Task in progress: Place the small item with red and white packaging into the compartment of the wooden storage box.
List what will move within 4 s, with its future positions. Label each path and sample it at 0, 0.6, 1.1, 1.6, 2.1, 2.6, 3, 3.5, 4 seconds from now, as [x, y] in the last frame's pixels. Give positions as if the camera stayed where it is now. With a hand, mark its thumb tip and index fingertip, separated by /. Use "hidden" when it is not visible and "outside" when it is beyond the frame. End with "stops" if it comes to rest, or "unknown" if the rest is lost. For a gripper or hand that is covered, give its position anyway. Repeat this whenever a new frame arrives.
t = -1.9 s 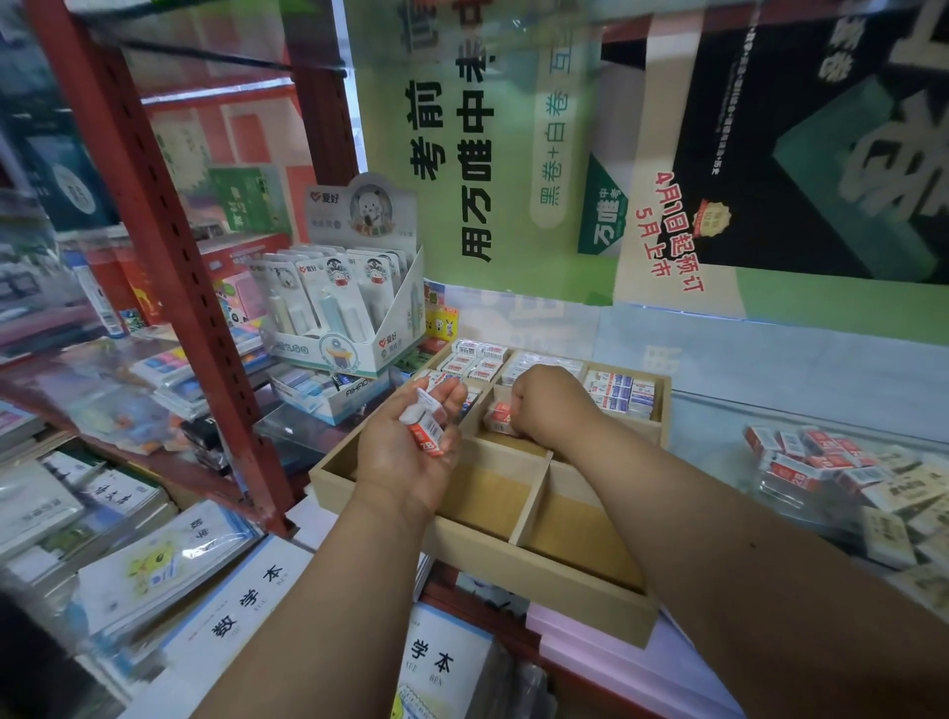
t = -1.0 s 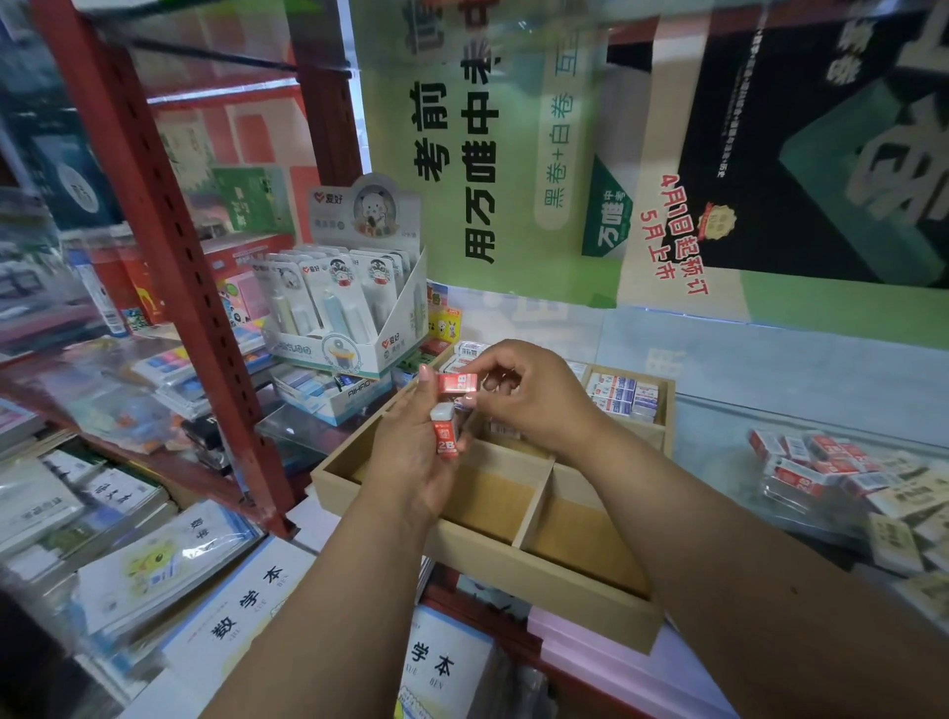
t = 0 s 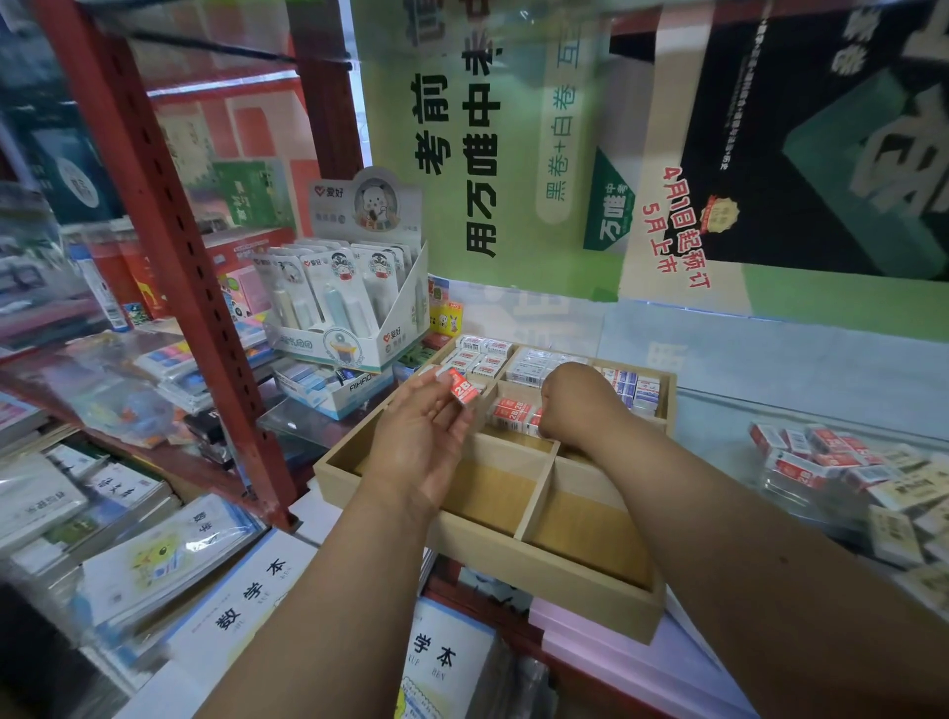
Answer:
bunch of red and white erasers: [810, 454] [810, 454] [810, 454] [810, 454] [798, 449] [787, 445] [780, 458] [783, 443] [754, 435]
left hand: [455, 376]/[452, 366] [460, 377]/[457, 366] [413, 366]/[434, 372] [407, 368]/[434, 376] [432, 363]/[457, 376] [601, 348]/[631, 358] [654, 369]/[680, 377] [681, 372]/[708, 389] [692, 372]/[750, 375]
right hand: [549, 418]/[552, 418] [480, 393]/[481, 373] [530, 421]/[526, 422] [509, 432]/[517, 428] [650, 387]/[659, 370] [781, 490]/[740, 413] [773, 489]/[722, 434] [776, 469]/[732, 418] [743, 428]/[699, 377]

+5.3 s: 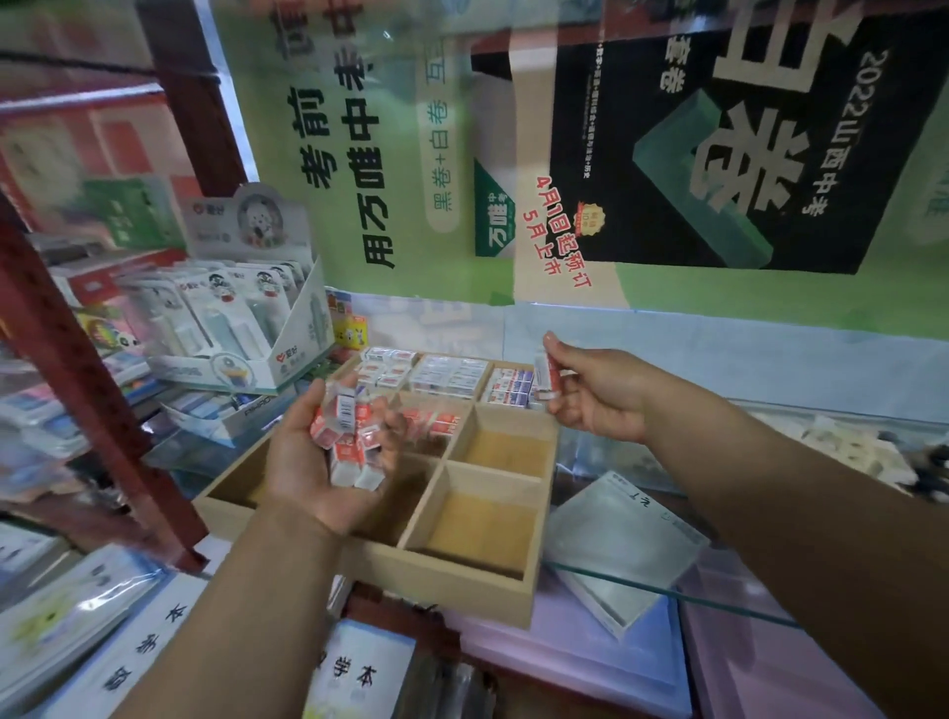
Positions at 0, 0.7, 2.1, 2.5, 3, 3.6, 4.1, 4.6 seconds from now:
bunch of red and white erasers: [350, 434] [297, 451] [295, 455] [302, 451] [276, 457] [284, 456] stops
red and white eraser: [546, 375] [414, 422] hidden hidden hidden hidden hidden hidden
red and white eraser: hidden hidden [331, 403] [358, 381] [401, 446] hidden hidden hidden
left hand: [348, 371]/[389, 367] [284, 387]/[321, 372] [281, 392]/[337, 375] [294, 393]/[350, 375] [253, 405]/[293, 376] [260, 402]/[299, 375] stops
right hand: [536, 345]/[536, 371] [417, 425]/[406, 419] [363, 387]/[368, 394] [366, 370]/[360, 358] [385, 440]/[380, 430] [385, 398]/[403, 445] [396, 445]/[398, 437] [404, 432]/[398, 429]

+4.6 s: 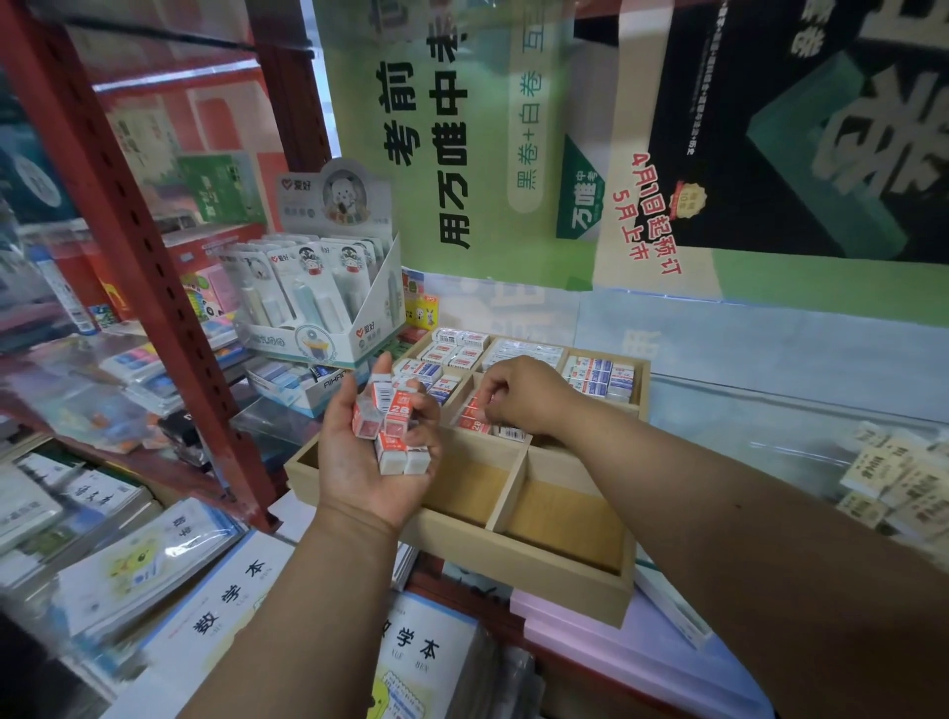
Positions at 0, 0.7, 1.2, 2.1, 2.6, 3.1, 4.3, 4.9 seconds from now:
bunch of red and white erasers: [391, 426] [410, 430] [403, 431] [402, 433] [407, 430] [411, 437] [417, 431] [428, 441]
red and white eraser: [383, 391] [402, 382] [494, 362] hidden hidden hidden hidden hidden
red and white eraser: hidden hidden [411, 416] [409, 416] [420, 409] [442, 357] hidden hidden
red and white eraser: hidden hidden [377, 413] [376, 415] [380, 413] [387, 411] [406, 395] [430, 393]
left hand: [362, 371]/[397, 347] [385, 363]/[433, 349] [371, 368]/[413, 349] [373, 366]/[415, 351] [374, 364]/[425, 354] [381, 368]/[442, 361] [372, 355]/[430, 362] [400, 360]/[443, 375]
right hand: [487, 413]/[481, 409] [402, 364]/[415, 378] [487, 356]/[483, 362] [506, 427]/[515, 415] [440, 382]/[448, 373] [434, 361]/[433, 354] [409, 374]/[429, 379] [440, 401]/[438, 385]

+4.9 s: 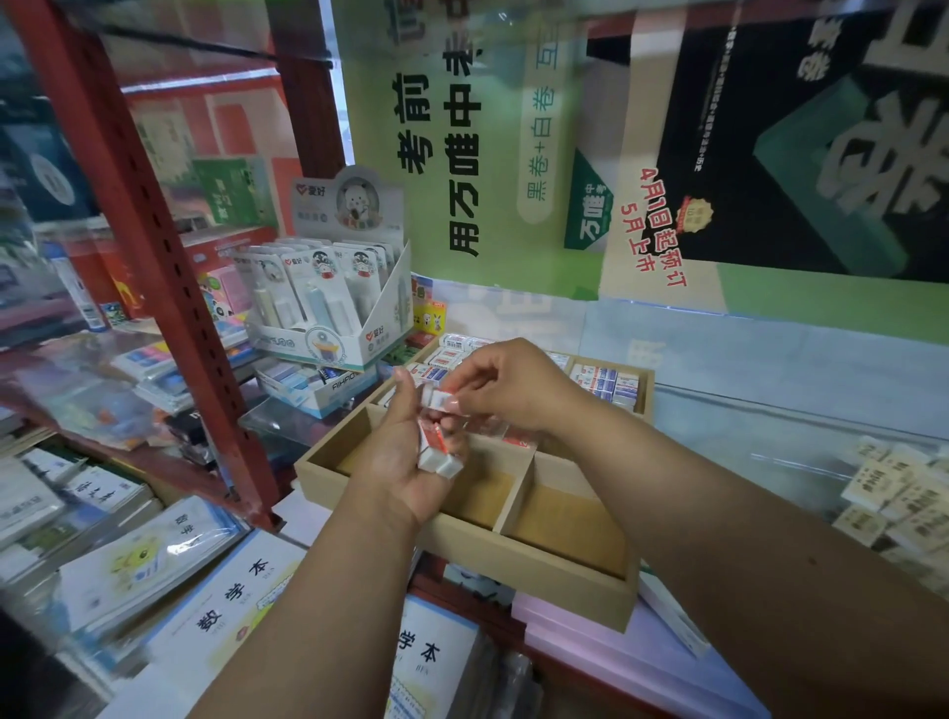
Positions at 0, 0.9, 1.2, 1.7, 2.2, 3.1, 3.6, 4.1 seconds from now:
bunch of red and white erasers: [436, 446] [449, 416] [446, 426] [450, 428] [454, 428] [456, 420] [439, 389] [439, 392]
red and white eraser: [439, 399] [522, 402] [522, 398] hidden hidden hidden hidden hidden
red and white eraser: hidden hidden hidden hidden [463, 417] [506, 368] [500, 411] [494, 415]
left hand: [410, 366]/[451, 382] [442, 389]/[454, 381] [441, 385]/[452, 376] [441, 406]/[447, 375] [463, 402]/[459, 382] [455, 430]/[447, 385] [426, 377]/[442, 377] [425, 374]/[433, 390]
right hand: [448, 407]/[447, 391] [525, 397]/[535, 392] [534, 394]/[545, 398] [532, 386]/[544, 408] [446, 419]/[450, 399] [522, 371]/[516, 360] [508, 401]/[495, 405] [511, 393]/[497, 407]

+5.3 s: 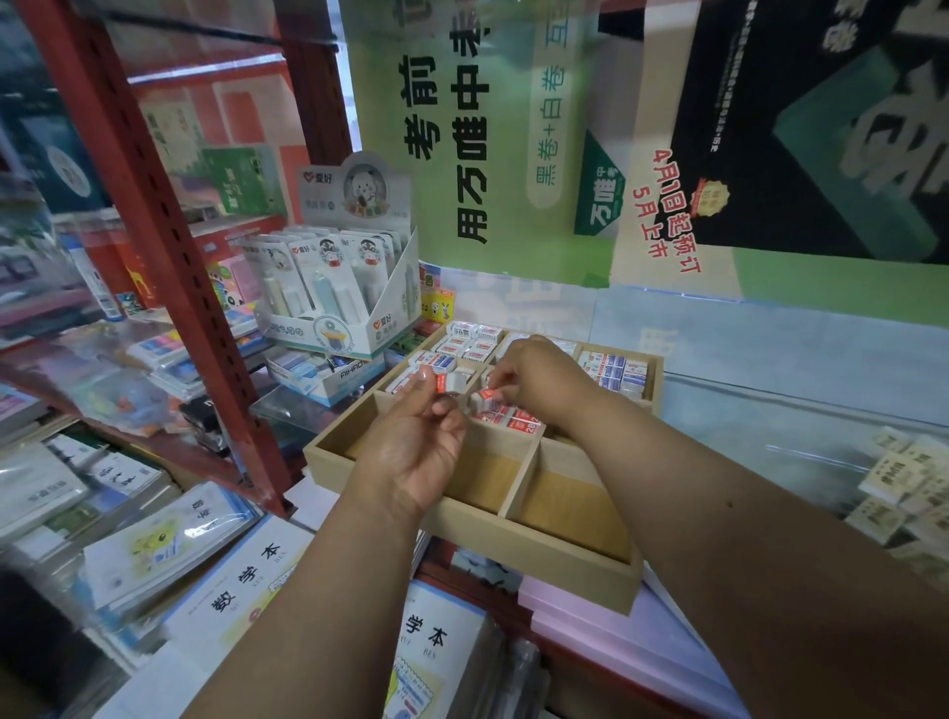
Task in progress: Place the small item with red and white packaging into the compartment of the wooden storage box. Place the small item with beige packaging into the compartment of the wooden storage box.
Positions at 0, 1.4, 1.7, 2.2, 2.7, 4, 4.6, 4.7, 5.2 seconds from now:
bunch of red and white erasers: [449, 383] [523, 362] [529, 390] hidden hidden hidden hidden hidden hidden
bunch of beige erasers: hidden hidden hidden hidden hidden [941, 470] [868, 571] [870, 562] [805, 619]
left hand: [439, 369]/[444, 372] [422, 371]/[470, 367] [425, 369]/[465, 367] [424, 369]/[459, 370] [507, 374]/[525, 373] [883, 541]/[939, 581] [841, 481]/[925, 502] [844, 493]/[932, 518] [795, 553]/[852, 565]
right hand: [494, 393]/[493, 387] [526, 359]/[513, 346] [544, 387]/[542, 388] [547, 392]/[547, 401] [722, 425]/[723, 407] [916, 451]/outside [797, 494]/[837, 505] [844, 438]/[833, 479] outside/[913, 578]

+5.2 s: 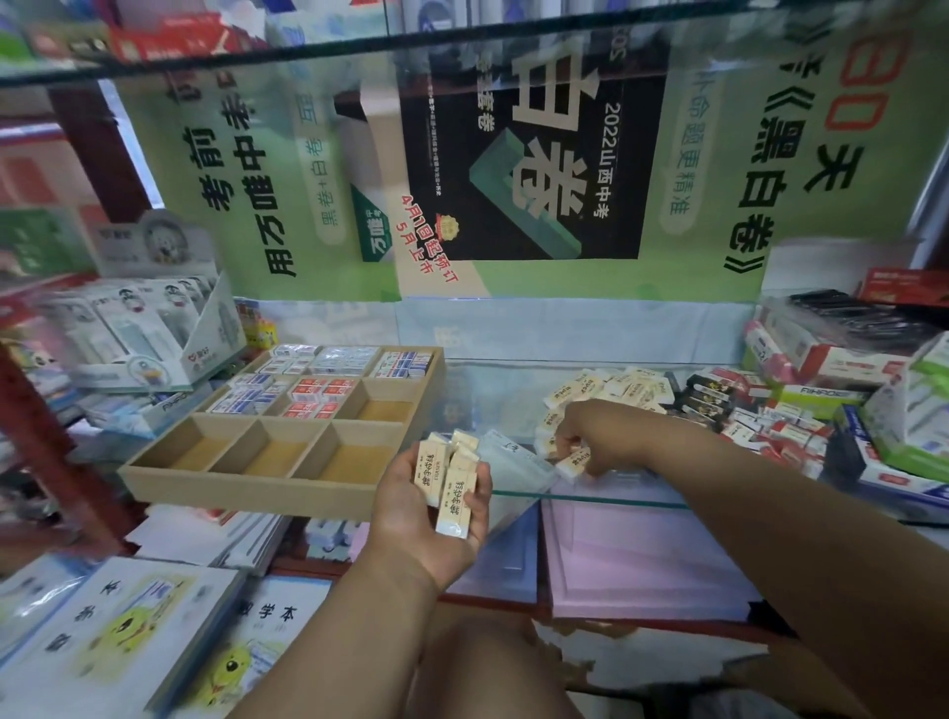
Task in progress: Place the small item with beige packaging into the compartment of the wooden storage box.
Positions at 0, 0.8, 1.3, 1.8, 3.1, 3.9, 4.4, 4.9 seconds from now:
bunch of beige erasers: [448, 479] [273, 466] [282, 424] [286, 426] [283, 431] [278, 429] [280, 427] [294, 429]
beige eraser: [574, 461] [368, 404] [364, 399] [348, 402] [348, 402] [348, 402] hidden hidden
beige eraser: hidden [289, 424] [295, 386] [332, 377] hidden hidden hidden hidden
beige eraser: hidden hidden hidden [312, 407] [322, 403] [369, 410] [360, 408] hidden
left hand: [442, 442]/[470, 441] [265, 431]/[297, 423] [274, 390]/[311, 387] [280, 388]/[319, 391] [262, 393]/[319, 393] [253, 396]/[298, 395] [268, 404]/[301, 397] [278, 392]/[314, 394]
right hand: [588, 473]/[561, 453] [376, 404]/[384, 396] [371, 390]/[360, 395] [344, 388]/[333, 362] [335, 406]/[320, 390] [358, 385]/[362, 405] [349, 369]/[341, 400] [298, 391]/[294, 402]

